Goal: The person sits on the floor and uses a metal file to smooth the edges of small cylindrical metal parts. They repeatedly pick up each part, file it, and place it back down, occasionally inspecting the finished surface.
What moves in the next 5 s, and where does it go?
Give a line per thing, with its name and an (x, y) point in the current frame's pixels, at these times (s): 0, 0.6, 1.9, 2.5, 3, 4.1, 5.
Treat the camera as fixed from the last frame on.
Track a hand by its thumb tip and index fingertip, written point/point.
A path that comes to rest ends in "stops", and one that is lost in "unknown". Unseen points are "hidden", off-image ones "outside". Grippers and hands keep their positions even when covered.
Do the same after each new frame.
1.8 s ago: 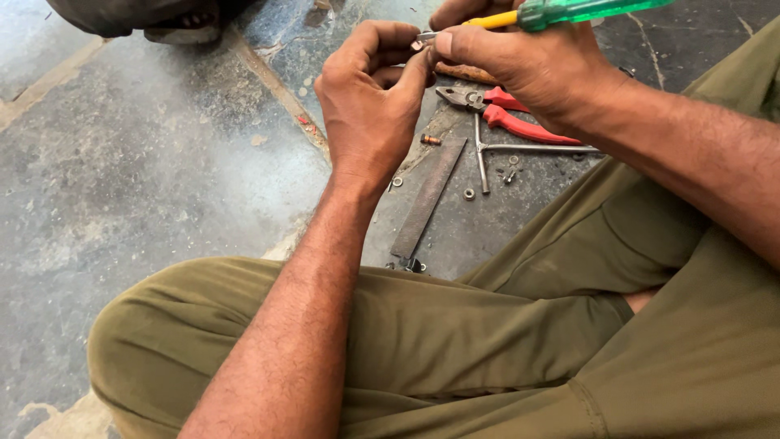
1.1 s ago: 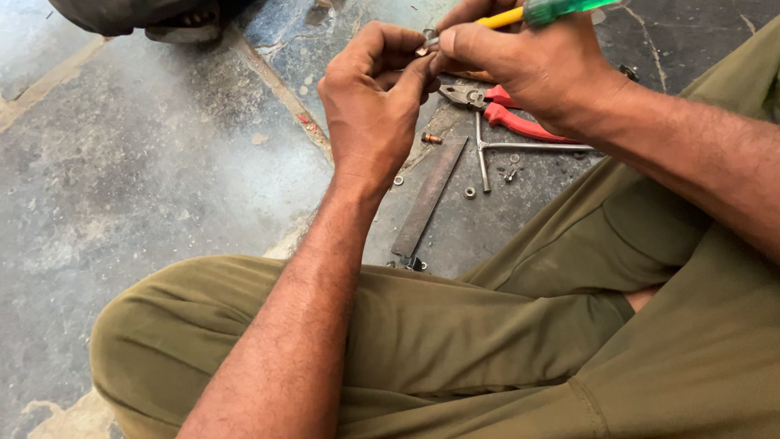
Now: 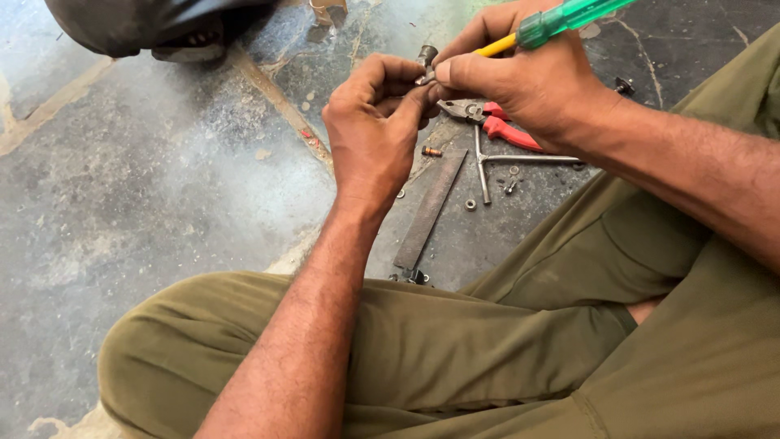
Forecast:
green and yellow screwdriver: (526, 35) (527, 28) (531, 42) (530, 44) (518, 36) (505, 146) (505, 146)
small copper contact bolt: (422, 82) (419, 77) (409, 62) (410, 61) (407, 68) (436, 102) (453, 173)
left hand: (428, 79)/(423, 70) (425, 79)/(418, 71) (416, 68)/(398, 49) (419, 65)/(403, 49) (414, 72)/(404, 55) (424, 95)/(420, 87) (440, 228)/(409, 202)
right hand: (443, 70)/(442, 67) (445, 64)/(442, 60) (446, 54)/(436, 45) (445, 55)/(435, 48) (452, 53)/(458, 58) (442, 99)/(434, 88) (459, 177)/(458, 167)

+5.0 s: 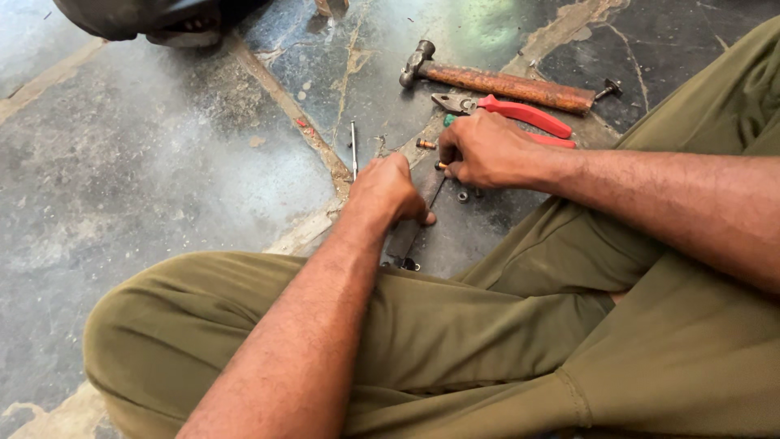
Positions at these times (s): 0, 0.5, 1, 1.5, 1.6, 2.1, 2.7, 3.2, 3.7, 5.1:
small copper contact bolt: (444, 167) (435, 163) (429, 150) (441, 150) (434, 151) (439, 150) (436, 150) (439, 150) (416, 124) (418, 140)
flat metal file: (425, 200) (411, 203) (396, 186) (408, 165) (410, 161) (416, 160) (417, 162) (415, 163) (401, 160) (398, 162)
left hand: (430, 218)/(401, 193) (427, 197)/(394, 183) (417, 159)/(401, 178) (391, 151)/(394, 170) (393, 149)/(397, 168) (394, 151)/(398, 169) (395, 151)/(399, 169) (393, 153)/(400, 170) (395, 123)/(400, 136) (404, 131)/(407, 145)
right hand: (449, 171)/(449, 161) (444, 166)/(442, 157) (442, 155)/(438, 146) (446, 154)/(446, 144) (442, 154)/(441, 143) (444, 158)/(441, 148) (444, 154)/(441, 146) (439, 157)/(440, 147) (424, 134)/(418, 116) (421, 145)/(422, 132)

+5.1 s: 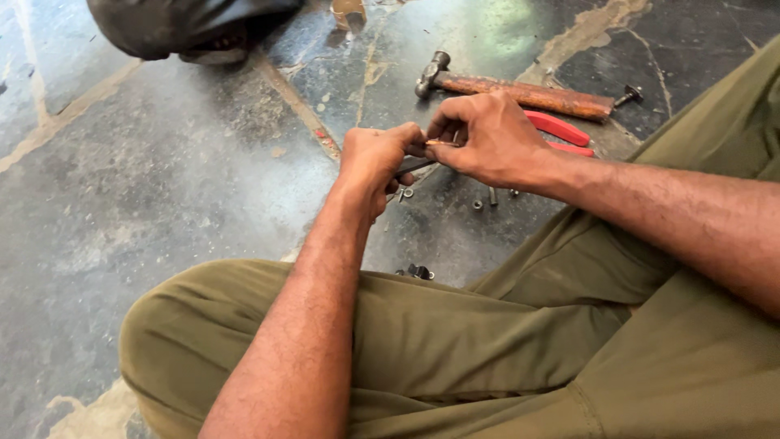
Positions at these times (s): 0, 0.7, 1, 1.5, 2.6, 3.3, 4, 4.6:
right hand: (433, 148)/(435, 134) (433, 147)/(437, 136) (432, 146)/(432, 142) (435, 144)/(431, 141) (446, 137)/(443, 133) (439, 144)/(442, 154) (443, 136)/(445, 153) (456, 135)/(457, 155)

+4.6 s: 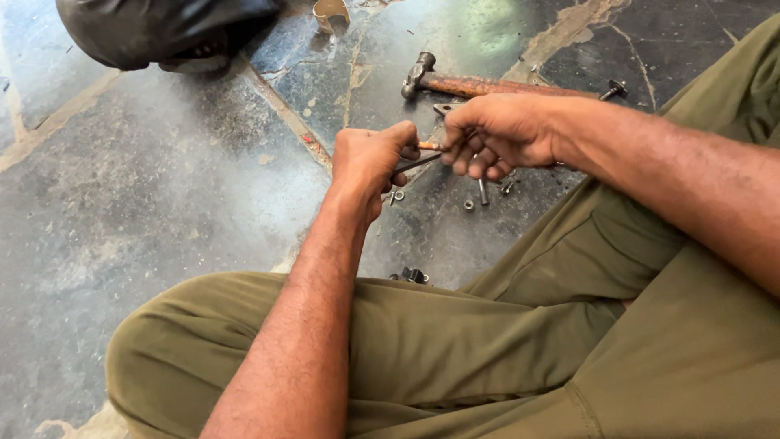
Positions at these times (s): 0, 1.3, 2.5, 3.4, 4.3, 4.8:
small copper contact bolt: (429, 145) (434, 147) (427, 144) (427, 145) (430, 162) (428, 164)
left hand: (411, 135)/(412, 151) (412, 136)/(413, 153) (410, 132)/(410, 153) (412, 134)/(411, 154) (404, 124)/(409, 171) (396, 162)/(416, 173)
right hand: (446, 139)/(448, 159) (438, 118)/(446, 151) (431, 154)/(444, 126) (429, 160)/(434, 144) (437, 162)/(442, 164) (441, 166)/(443, 157)

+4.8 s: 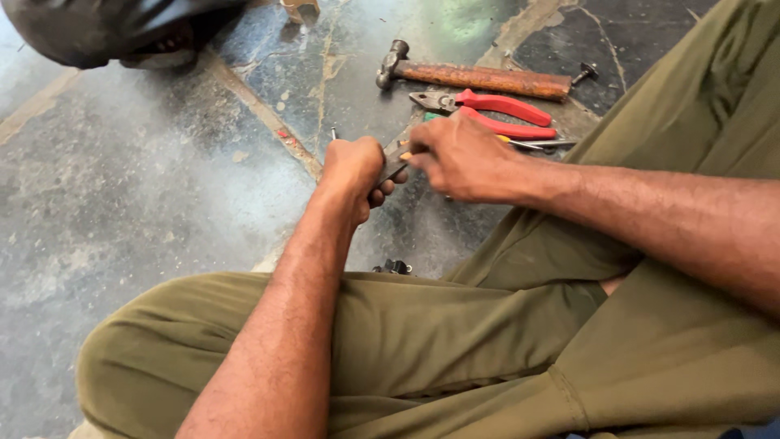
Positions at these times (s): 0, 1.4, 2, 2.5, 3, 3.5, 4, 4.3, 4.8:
small copper contact bolt: (407, 156) (410, 153) (401, 162) (400, 99) (386, 52) (407, 156) (402, 168) (407, 160) (420, 154)
right hand: (419, 158)/(422, 149) (417, 163)/(424, 154) (420, 169)/(420, 161) (406, 98)/(400, 116) (405, 50)/(388, 76) (419, 161)/(426, 155) (415, 166)/(420, 163) (416, 166)/(421, 161) (427, 158)/(437, 151)

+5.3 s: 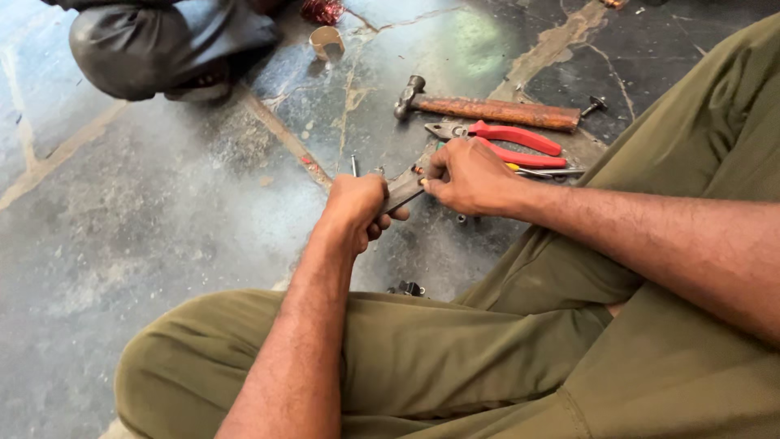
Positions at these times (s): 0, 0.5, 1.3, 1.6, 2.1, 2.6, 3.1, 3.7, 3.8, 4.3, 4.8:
small copper contact bolt: (423, 182) (437, 180) (431, 187) (432, 185) (428, 190) (420, 194) (435, 188) (406, 199) (399, 167) (415, 157) (423, 193)
flat metal file: (399, 191) (392, 198) (391, 201) (390, 198) (389, 201) stops
left hand: (381, 188)/(395, 199) (369, 153)/(372, 164) (342, 137)/(354, 155) (342, 133)/(357, 152) (340, 129)/(359, 151) stops
right hand: (436, 184)/(443, 179) (440, 187)/(447, 184) (434, 191)/(442, 188) (434, 190)/(442, 186) (435, 193)/(442, 190) (430, 196)/(435, 192) (433, 198)/(440, 195) (412, 197)/(416, 206) (412, 168)/(408, 183) (422, 156)/(420, 175) (427, 190)/(429, 202)

